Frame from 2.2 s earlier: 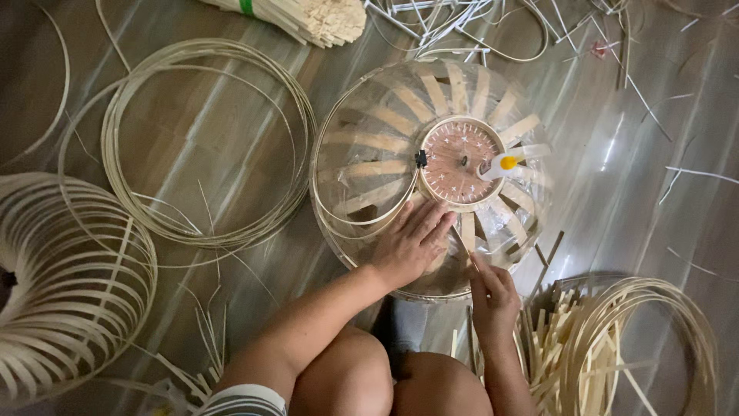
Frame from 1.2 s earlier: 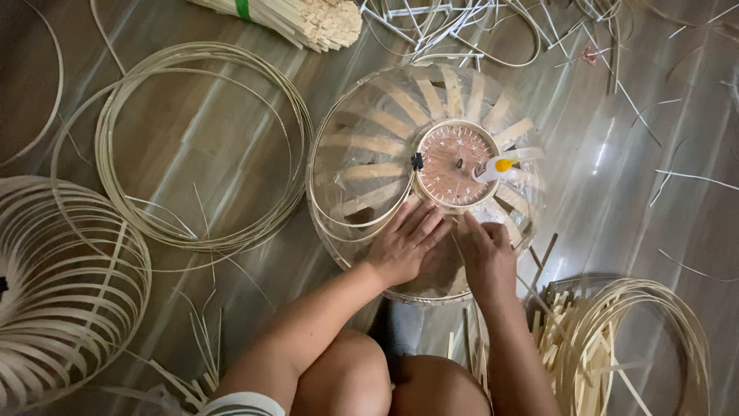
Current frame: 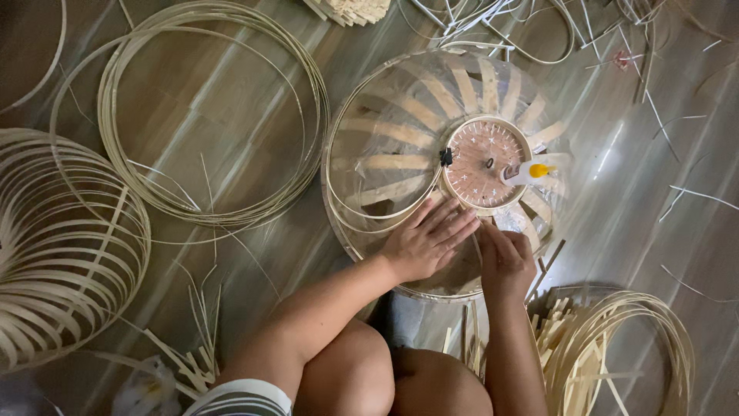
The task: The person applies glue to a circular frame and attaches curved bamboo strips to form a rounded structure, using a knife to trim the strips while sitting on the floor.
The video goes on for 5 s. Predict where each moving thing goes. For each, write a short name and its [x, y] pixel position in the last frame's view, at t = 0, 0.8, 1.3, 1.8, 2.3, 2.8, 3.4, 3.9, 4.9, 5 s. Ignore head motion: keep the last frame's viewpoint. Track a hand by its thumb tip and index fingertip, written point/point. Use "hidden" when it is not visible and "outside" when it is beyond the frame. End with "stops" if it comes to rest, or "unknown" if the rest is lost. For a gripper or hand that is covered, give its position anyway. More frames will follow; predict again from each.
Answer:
glue bottle with yellow cap: [527, 173] [527, 173] [527, 173] [527, 173] [527, 173] [527, 173] [537, 174] [508, 245] [490, 241] [490, 244]
thin bamboo strip: [485, 228] [478, 242] [478, 242] [493, 230] [486, 227] [494, 239] [503, 254] hidden hidden hidden
thin bamboo strip: [478, 254] hidden hidden [487, 278] [480, 257] [486, 271] [493, 289] [492, 294] [488, 311] [489, 312]
right hand: [487, 236]/[489, 225] [481, 261]/[487, 251] [485, 262]/[489, 252] [502, 248]/[504, 236] [488, 238]/[491, 223] [482, 233]/[488, 220] [514, 180]/[558, 155] [495, 251]/[519, 235] [477, 242]/[502, 229] [478, 243]/[503, 232]

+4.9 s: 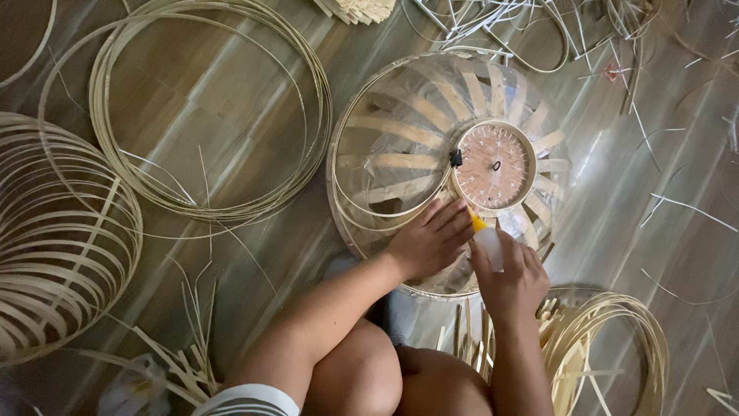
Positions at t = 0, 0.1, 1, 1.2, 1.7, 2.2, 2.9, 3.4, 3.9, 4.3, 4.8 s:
glue bottle with yellow cap: [487, 243] [488, 245] [495, 249] [499, 251] [552, 189] [549, 181] stops
black binder clip: hidden hidden hidden hidden hidden hidden hidden [537, 289] [479, 209] [481, 206] [477, 194]
thin bamboo strip: hidden hidden hidden hidden [509, 280] [496, 284] [496, 293] [514, 297] hidden hidden hidden
thin bamboo strip: [484, 312] [485, 312] [486, 308] [484, 296] [484, 306] [472, 291] [476, 315] [490, 314] [493, 313] [496, 315] [497, 307]
left hand: [461, 250]/[474, 223] [462, 249]/[473, 223] [461, 247]/[474, 223] [462, 250]/[475, 222] [455, 255]/[476, 230] [447, 265]/[470, 242] [449, 273]/[460, 242] [457, 266]/[486, 245] [465, 266]/[482, 238] [470, 265]/[486, 238] [473, 261]/[496, 240]
right hand: [475, 243]/[500, 231] [476, 245]/[501, 234] [482, 248]/[507, 238] [488, 250]/[513, 241] [529, 188]/[557, 174] [574, 275]/[600, 261] [452, 395]/[451, 393] [547, 314]/[554, 305] [487, 216]/[494, 210] [486, 209]/[490, 204] [512, 252]/[541, 227]

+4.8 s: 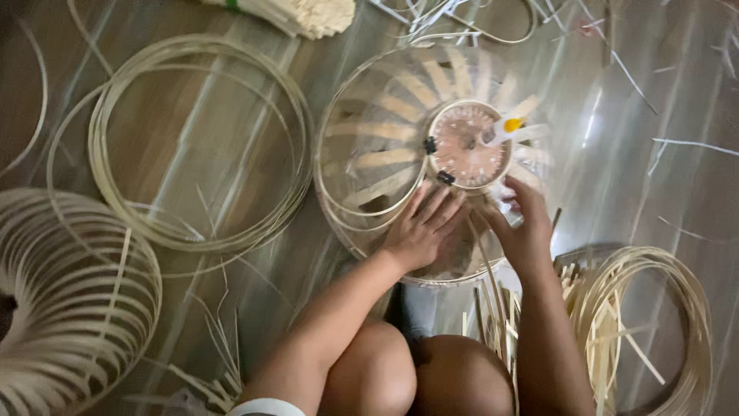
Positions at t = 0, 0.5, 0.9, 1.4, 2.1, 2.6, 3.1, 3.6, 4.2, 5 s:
round bamboo frame mold: [434, 164] [434, 164] [434, 164] [434, 164] [427, 149] [430, 147] [430, 149] stops
thin bamboo strip: hidden [504, 242] [493, 248] [489, 227] [463, 210] [465, 206] [463, 205] [460, 203] [454, 202] [452, 210]
thin bamboo strip: [488, 272] [481, 270] [497, 221] stops
left hand: [452, 230]/[468, 204] [458, 229]/[469, 216] [469, 234]/[485, 217] [335, 227]/[321, 211] [354, 231]/[336, 221] [356, 233]/[340, 223] [357, 232]/[344, 223] [359, 229]/[332, 214] [355, 229]/[337, 216] [357, 238]/[331, 218]
right hand: [487, 212]/[509, 180] [512, 260]/[518, 238] [478, 314]/[489, 282] [468, 353]/[455, 324] [374, 249]/[373, 248] [377, 248]/[375, 244] [378, 250]/[377, 245] [375, 249]/[377, 246] [370, 249]/[359, 242] [487, 260]/[514, 249]

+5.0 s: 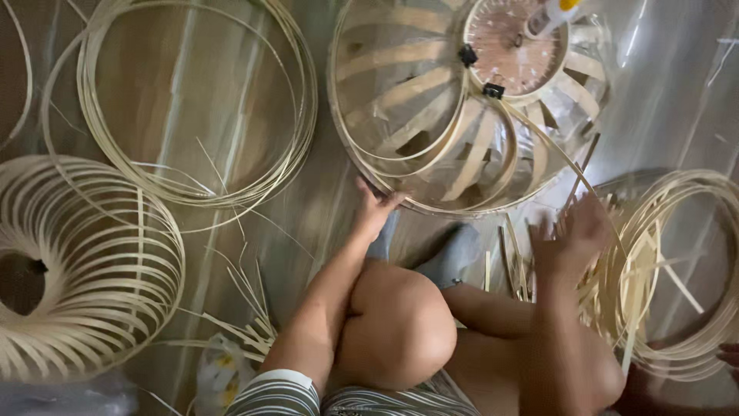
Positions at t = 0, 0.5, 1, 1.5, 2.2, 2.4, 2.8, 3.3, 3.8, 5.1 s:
knife with wooden handle: hidden hidden hidden hidden hidden hidden [524, 382] [563, 395] [594, 300] [386, 212]
round bamboo frame mold: [471, 87] [478, 85] [480, 90] [477, 88] [467, 85] [469, 82] [475, 67] stops
thin bamboo strip: [509, 156] [516, 153] [510, 156] [510, 155] [517, 173] [533, 186] [536, 175] [536, 175] [536, 175] [505, 143]
thin bamboo strip: [572, 168] [572, 168] [546, 168] [521, 164] [536, 180] [545, 194] [556, 182] [556, 182] [556, 182] [529, 146]
left hand: [398, 194]/[366, 174] [396, 189]/[372, 170] [405, 200]/[384, 181] [408, 202]/[401, 185] [399, 204]/[393, 182] [392, 211]/[388, 185] [354, 215]/[350, 199] [397, 222]/[396, 200] [576, 314]/[635, 282] [414, 212]/[414, 190]
right hand: [553, 211]/[585, 196] [550, 290]/[548, 261] [458, 227]/[458, 217] [439, 210]/[443, 204] [455, 239]/[452, 219] [541, 281]/[554, 252] [540, 368]/[540, 370] [555, 396]/[554, 380] [618, 348]/[608, 288] [459, 205]/[457, 195]

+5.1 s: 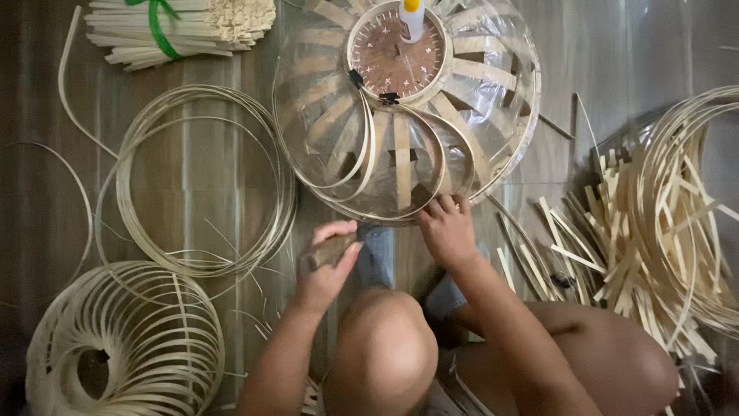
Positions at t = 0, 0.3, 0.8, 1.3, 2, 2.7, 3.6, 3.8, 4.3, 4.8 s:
knife with wooden handle: [329, 251] [321, 240] [304, 242] [305, 229] [313, 215] [296, 233] [422, 239] [509, 233] [558, 231] [501, 233]
thin bamboo strip: [439, 156] [439, 160] [436, 154] [438, 153] [439, 152] [442, 160] [454, 164] stops
left hand: [357, 243]/[347, 226] [358, 239]/[339, 225] [344, 230]/[321, 222] [347, 218]/[329, 218] [352, 211]/[341, 211] [333, 215]/[324, 216] [409, 252]/[405, 216] [379, 238]/[379, 216] [368, 245]/[379, 217] [377, 250]/[399, 227]
right hand: [425, 222]/[420, 214] [422, 222]/[419, 215] [422, 220]/[418, 212] [422, 220]/[419, 212] [422, 220]/[421, 213] [410, 231]/[404, 221] [398, 247]/[404, 219] [459, 231]/[463, 218] [535, 232]/[550, 227] [500, 244]/[515, 237]

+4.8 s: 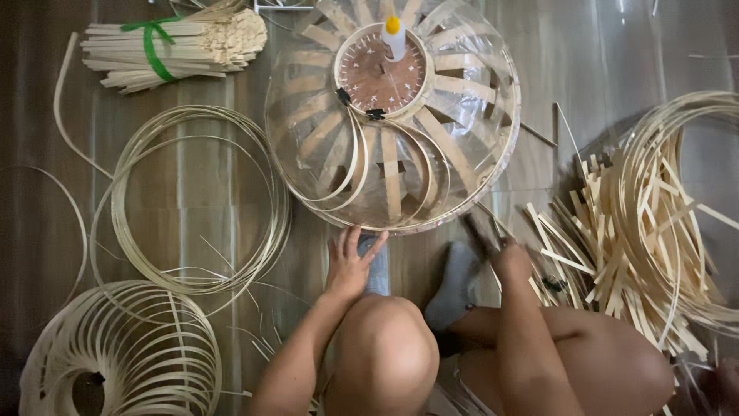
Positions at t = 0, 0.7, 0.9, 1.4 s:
left hand: [367, 259]/[387, 235] [364, 257]/[385, 234] [366, 257]/[388, 234] [368, 274]/[361, 237]
right hand: [489, 248]/[503, 240] [485, 243]/[496, 233] [485, 238]/[495, 230] [501, 185]/[491, 187]

